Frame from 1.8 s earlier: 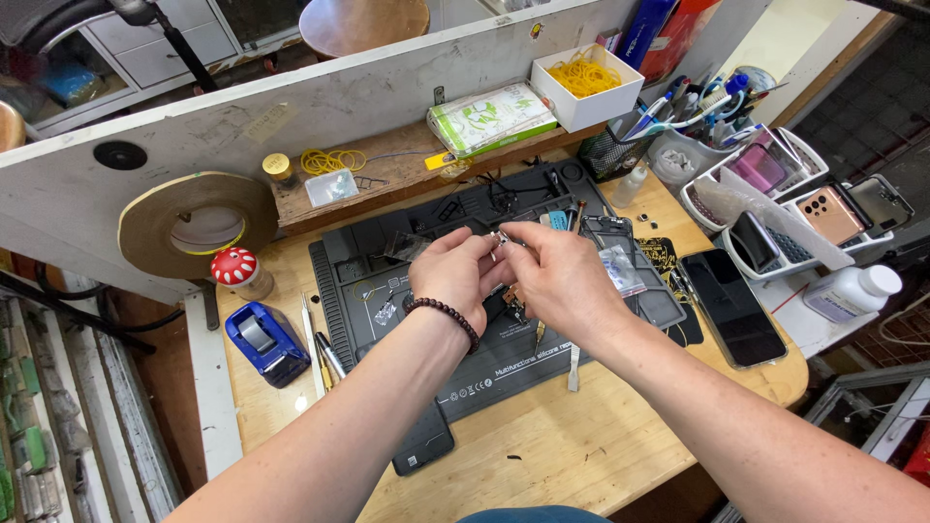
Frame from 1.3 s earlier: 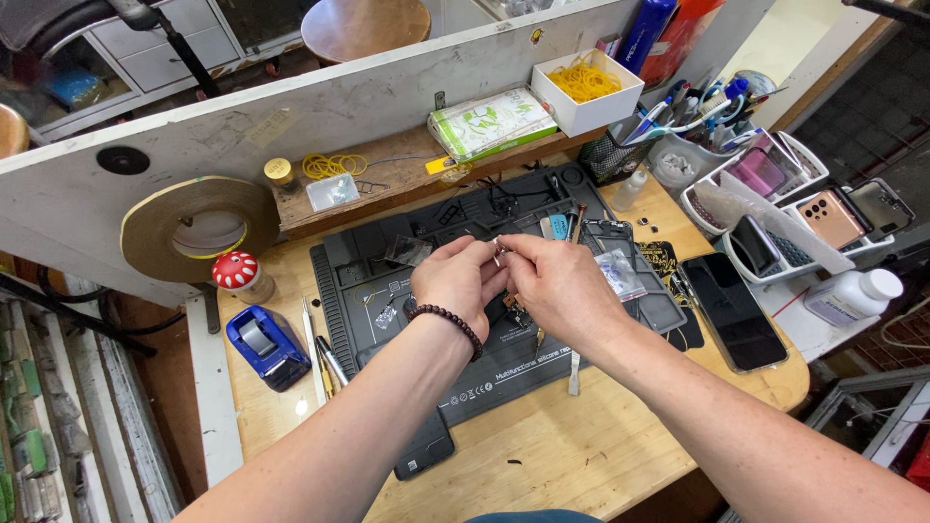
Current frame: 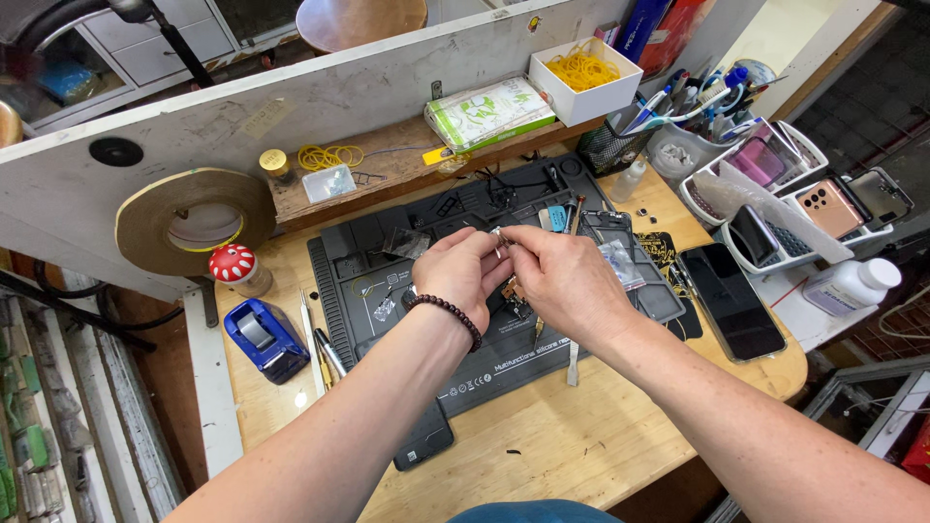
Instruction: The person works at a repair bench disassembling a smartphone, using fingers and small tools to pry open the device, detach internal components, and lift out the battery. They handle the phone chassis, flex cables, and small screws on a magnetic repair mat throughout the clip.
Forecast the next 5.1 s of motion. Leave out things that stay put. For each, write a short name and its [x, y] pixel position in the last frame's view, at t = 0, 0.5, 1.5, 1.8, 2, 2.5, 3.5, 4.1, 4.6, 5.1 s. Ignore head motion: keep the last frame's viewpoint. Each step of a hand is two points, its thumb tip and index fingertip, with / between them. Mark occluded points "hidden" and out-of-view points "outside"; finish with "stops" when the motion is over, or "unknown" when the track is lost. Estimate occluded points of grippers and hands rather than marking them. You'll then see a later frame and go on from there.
black tweezers: hidden [510, 243] [514, 246] [515, 246] [515, 246] [519, 248] [532, 235] [535, 243] stops
left hand: [492, 234]/[477, 227] [492, 235]/[477, 227] [494, 240]/[477, 231] [495, 240]/[478, 230] [495, 239]/[477, 229] [498, 239]/[479, 229] [494, 227]/[492, 221] [500, 238]/[501, 238] stops
right hand: [511, 249]/[505, 234] [513, 248]/[505, 238] [514, 249]/[506, 238] [515, 252]/[509, 239] [518, 251]/[510, 237] [522, 251]/[512, 238] [525, 241]/[515, 235] [528, 252]/[515, 245] stops

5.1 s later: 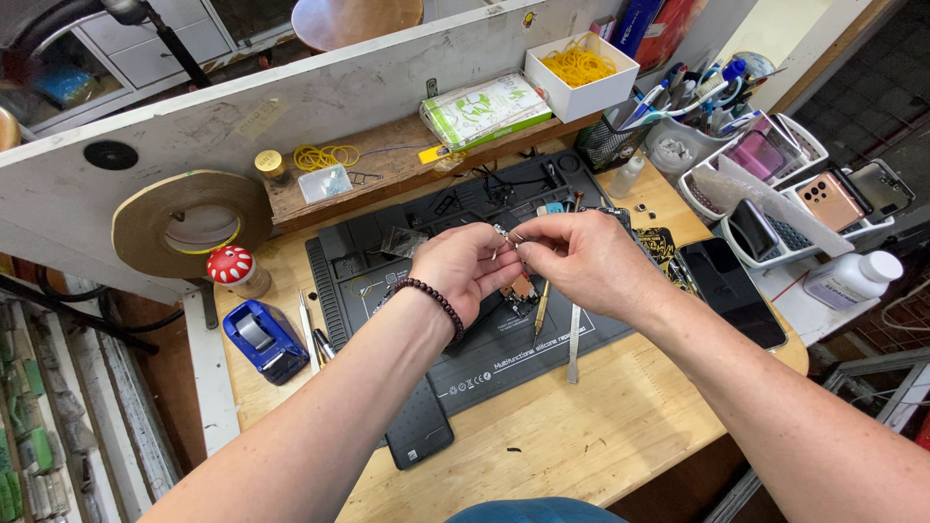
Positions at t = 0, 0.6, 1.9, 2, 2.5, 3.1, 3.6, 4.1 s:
black tweezers: [533, 243] [554, 211] [538, 230] [536, 230] [533, 232] [524, 227] stops
tiny phone component with flex cable: [504, 234] [516, 218] [506, 219] stops
left hand: [500, 236]/[501, 233] [499, 230]/[490, 200] [499, 223]/[502, 221] stops
right hand: [528, 250]/[514, 243] [526, 232]/[523, 224] [523, 232]/[523, 201] [520, 233]/[523, 209] [524, 232]/[519, 211] [518, 231]/[523, 225] stops

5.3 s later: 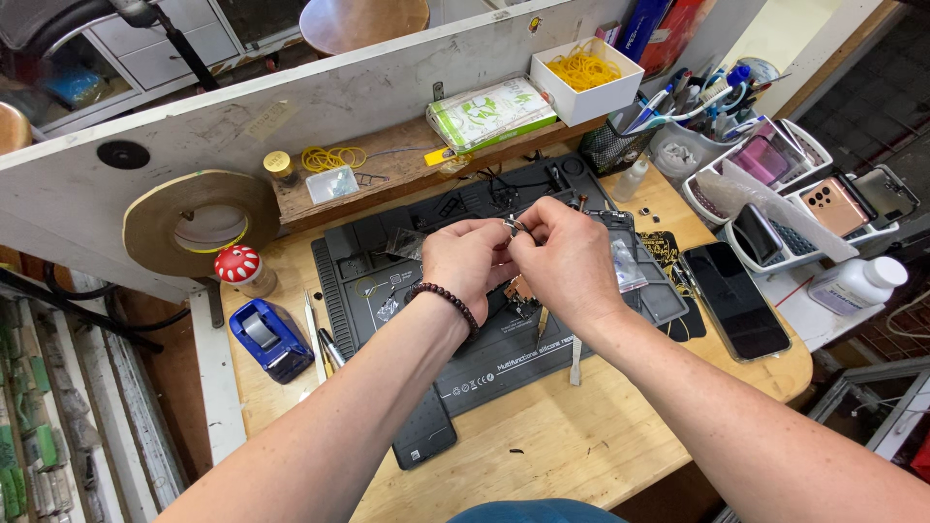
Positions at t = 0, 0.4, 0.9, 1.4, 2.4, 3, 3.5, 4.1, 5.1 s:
black tweezers: [525, 230] [526, 231] [527, 231] [525, 231] [536, 251] [533, 251] [533, 253] [533, 253] [551, 212]

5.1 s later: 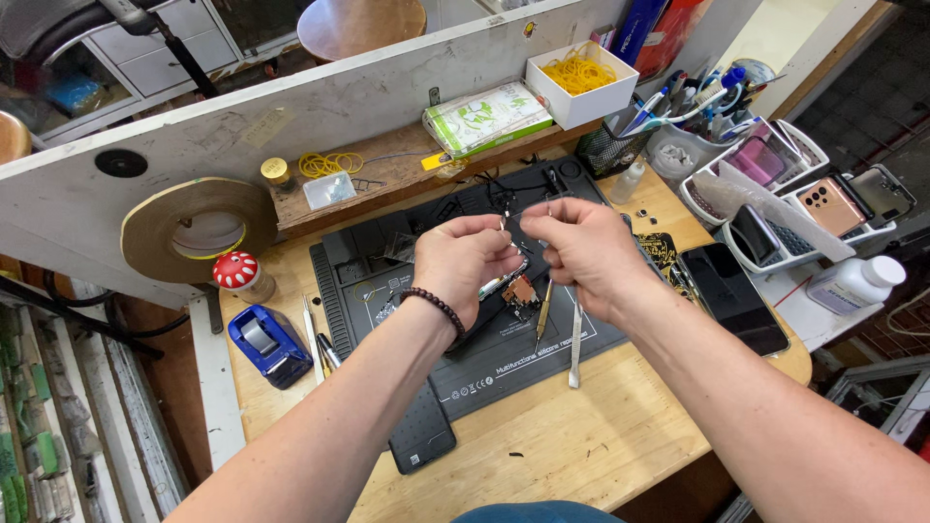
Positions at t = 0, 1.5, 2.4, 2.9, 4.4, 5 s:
tiny phone component with flex cable: [506, 218] [515, 242] [513, 239] [515, 244] [515, 240] [517, 236]
left hand: [505, 234]/[503, 224] [503, 239]/[495, 213] [500, 234]/[486, 207] [507, 239]/[514, 197] [505, 235]/[495, 199] [502, 231]/[484, 192]

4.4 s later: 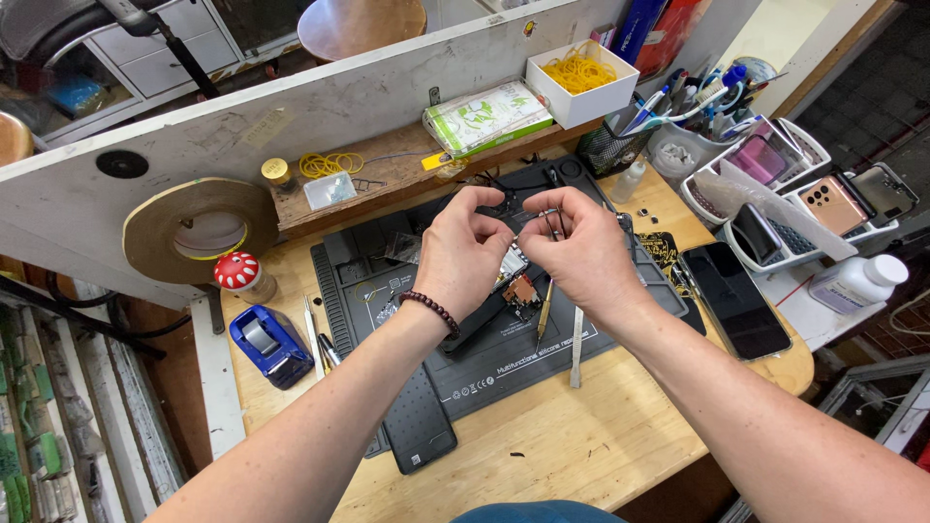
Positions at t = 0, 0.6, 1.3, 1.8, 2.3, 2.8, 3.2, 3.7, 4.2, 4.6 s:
black tweezers: [555, 225] [549, 227] [545, 234] [542, 233] [550, 228] [567, 232] [591, 239] [573, 246] [555, 240] [553, 234]
tiny phone component with flex cable: [516, 240] [518, 236] [515, 238] [515, 239] [517, 241] [513, 276] [509, 302] [485, 253] [508, 245] [515, 251]
left hand: [506, 234]/[496, 198] [502, 230]/[484, 192] [503, 237]/[479, 186] [508, 237]/[480, 185] [505, 238]/[481, 188] [490, 252]/[468, 208] [507, 311]/[501, 302] [480, 259]/[483, 251] [498, 246]/[500, 238] [505, 250]/[511, 243]
right hand: [524, 238]/[526, 211] [524, 235]/[530, 199] [521, 241]/[525, 204] [516, 239]/[521, 204] [525, 236]/[530, 204] [536, 240]/[544, 209] [552, 248]/[560, 225] [539, 264]/[541, 237] [522, 255]/[521, 228] [524, 248]/[522, 228]

